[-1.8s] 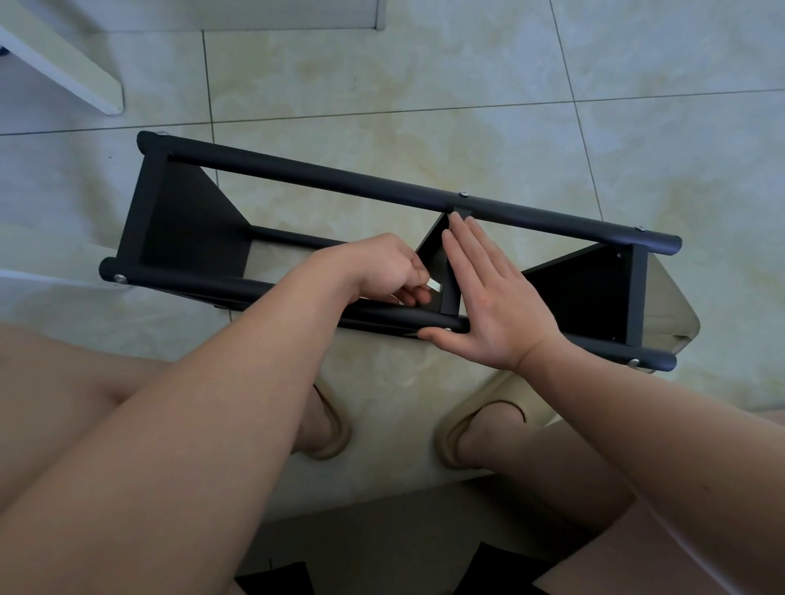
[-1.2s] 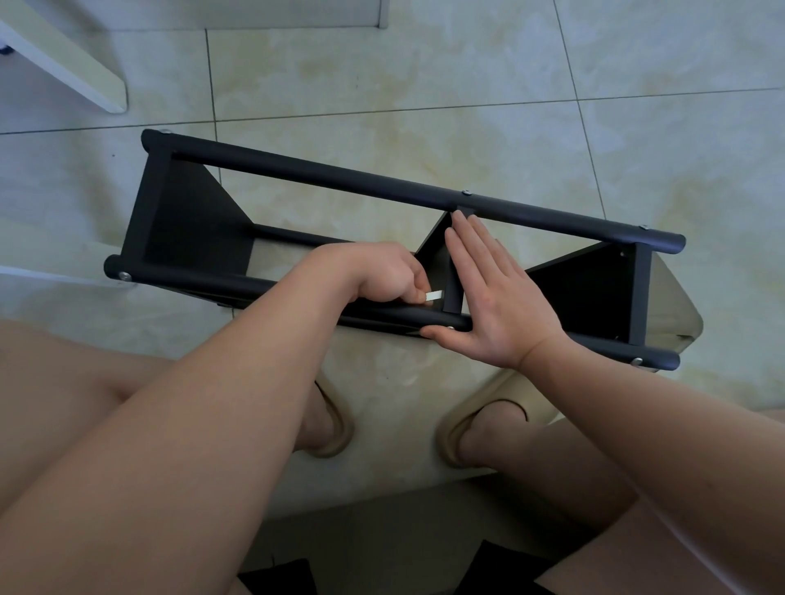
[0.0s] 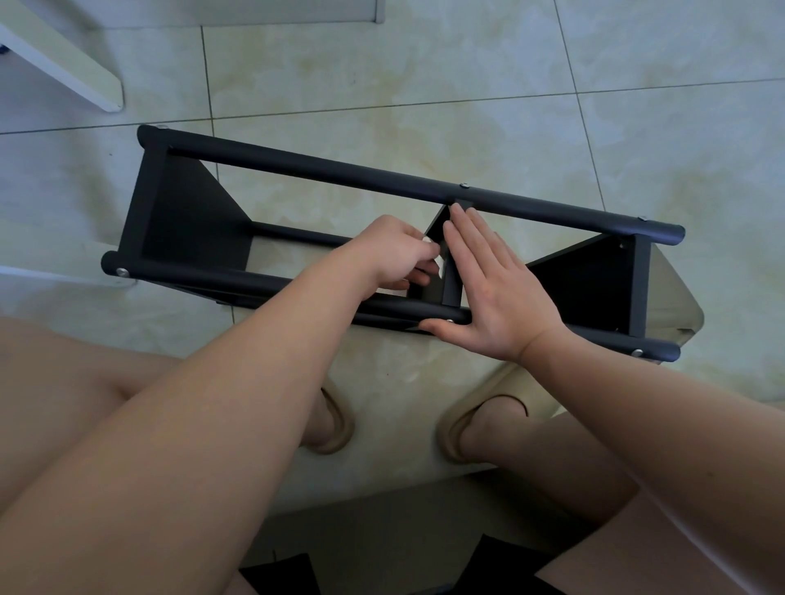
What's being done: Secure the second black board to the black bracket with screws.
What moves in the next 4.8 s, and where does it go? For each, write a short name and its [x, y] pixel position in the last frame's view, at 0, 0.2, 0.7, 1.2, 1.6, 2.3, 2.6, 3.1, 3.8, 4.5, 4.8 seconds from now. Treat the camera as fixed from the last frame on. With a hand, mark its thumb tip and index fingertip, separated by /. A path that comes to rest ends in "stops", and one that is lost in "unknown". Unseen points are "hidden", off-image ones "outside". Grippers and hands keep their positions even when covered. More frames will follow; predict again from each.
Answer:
small silver wrench: [435, 255] [438, 261] [437, 260] [436, 262] [434, 271] [431, 279] [432, 286] [428, 282] [435, 252] [438, 260] [437, 263]
left hand: [438, 244]/[437, 251] [441, 256]/[442, 266] [439, 254]/[441, 262] [438, 255]/[439, 263] [429, 260]/[436, 272] [417, 272]/[428, 284] [419, 285]/[428, 294] [426, 279]/[432, 279] [439, 245]/[435, 248] [440, 253]/[443, 265] [435, 255]/[439, 267]

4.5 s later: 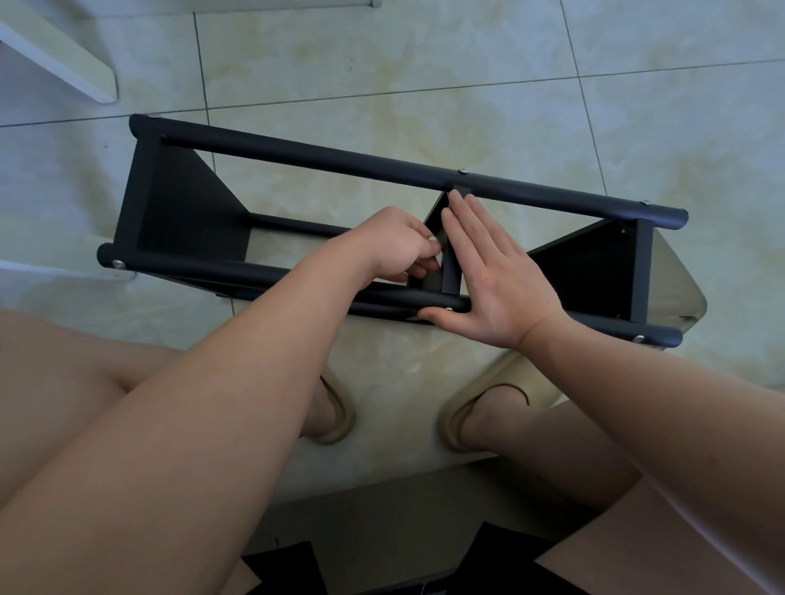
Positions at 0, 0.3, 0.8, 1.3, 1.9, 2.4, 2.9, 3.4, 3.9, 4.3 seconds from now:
black three-tier rack: [434, 221] [434, 222] [433, 223] [433, 226] [432, 226] [433, 234] [441, 237] [396, 186] [396, 182] [395, 173]
small silver wrench: [437, 249] [435, 252] [433, 257] [430, 266] [429, 276] [404, 254] [411, 147] [349, 106] [363, 225] [368, 213]
left hand: [438, 241]/[441, 253] [433, 244]/[437, 256] [428, 247]/[434, 259] [418, 258]/[427, 269] [417, 274]/[424, 281] [378, 251]/[376, 257] [386, 158]/[384, 157] [318, 112]/[321, 110] [338, 237]/[346, 229] [350, 203]/[345, 207]
right hand: [420, 302]/[454, 209] [420, 303]/[454, 210] [420, 303]/[454, 211] [420, 302]/[454, 210] [421, 302]/[455, 208] [422, 301]/[445, 203] [521, 201]/[517, 192] [470, 159]/[464, 139] [448, 264]/[450, 252] [420, 249]/[428, 199]

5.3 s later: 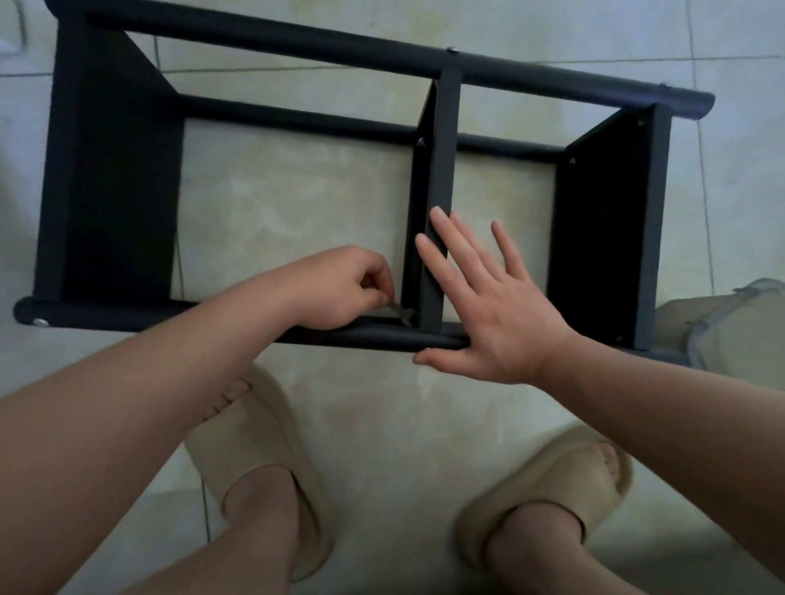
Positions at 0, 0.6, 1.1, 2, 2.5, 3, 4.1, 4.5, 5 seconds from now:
small silver wrench: [400, 310] [411, 286] [410, 277] [410, 279] [410, 284] [408, 293] [401, 298] [411, 287] [414, 278]
left hand: [390, 297]/[394, 299] [417, 276]/[417, 284] [408, 267]/[414, 274] [407, 270]/[411, 281] [402, 276]/[409, 289] [395, 283]/[403, 296] [391, 293]/[395, 301] [412, 273]/[412, 285] [416, 270]/[419, 280]

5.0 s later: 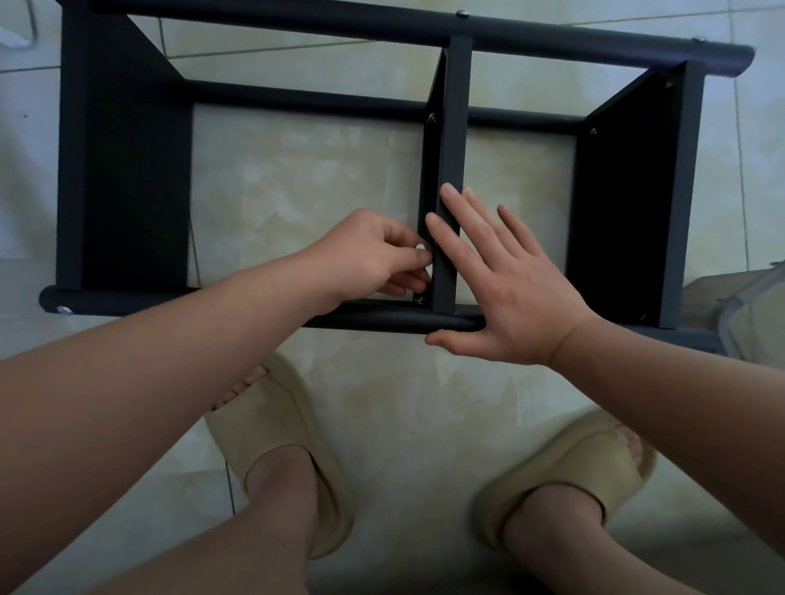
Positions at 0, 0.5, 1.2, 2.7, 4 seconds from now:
small silver wrench: [426, 259] [421, 245] [423, 258] [422, 288] [424, 252]
left hand: [428, 251]/[431, 261] [422, 232]/[421, 237] [424, 248]/[423, 253] [415, 290]/[410, 301] [430, 245]/[428, 255]

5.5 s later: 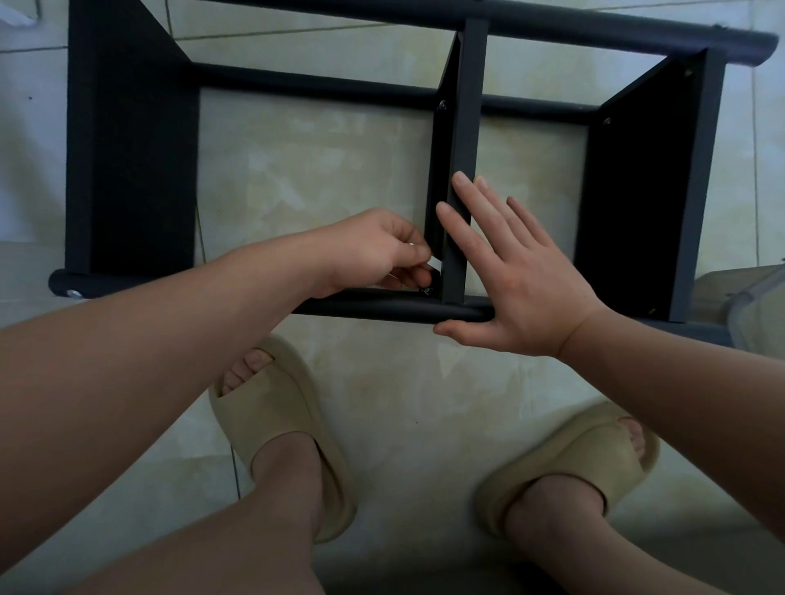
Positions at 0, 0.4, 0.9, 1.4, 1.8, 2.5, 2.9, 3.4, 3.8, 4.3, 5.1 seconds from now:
small silver wrench: [432, 260] [431, 268] [430, 281] [433, 273] [434, 257] [432, 245] [434, 249] [431, 255] [431, 262] [428, 272] [429, 276]
left hand: [426, 251]/[431, 266] [423, 266]/[426, 278] [424, 287]/[418, 298] [424, 263]/[434, 262] [437, 246]/[433, 243] [429, 232]/[430, 237] [431, 238]/[431, 242] [428, 244]/[429, 252] [419, 254]/[424, 265] [415, 272]/[423, 282] [419, 277]/[423, 283]

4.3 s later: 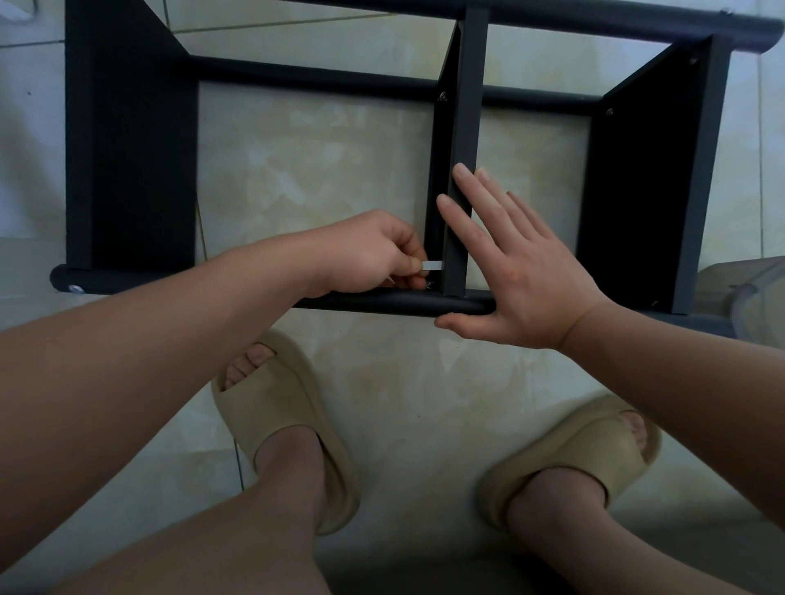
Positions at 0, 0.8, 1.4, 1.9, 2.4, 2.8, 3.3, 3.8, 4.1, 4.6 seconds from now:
small silver wrench: [429, 265] [430, 269] [435, 247] [434, 246] [433, 247] [433, 251] [431, 260] [429, 267] [428, 272] [421, 272]
left hand: [416, 266]/[423, 275] [420, 270]/[424, 276] [439, 233]/[435, 238] [438, 237]/[434, 242] [437, 240]/[433, 248] [432, 240]/[433, 250] [419, 253]/[425, 262] [415, 268]/[421, 275] [416, 278]/[418, 284] [406, 266]/[411, 270]

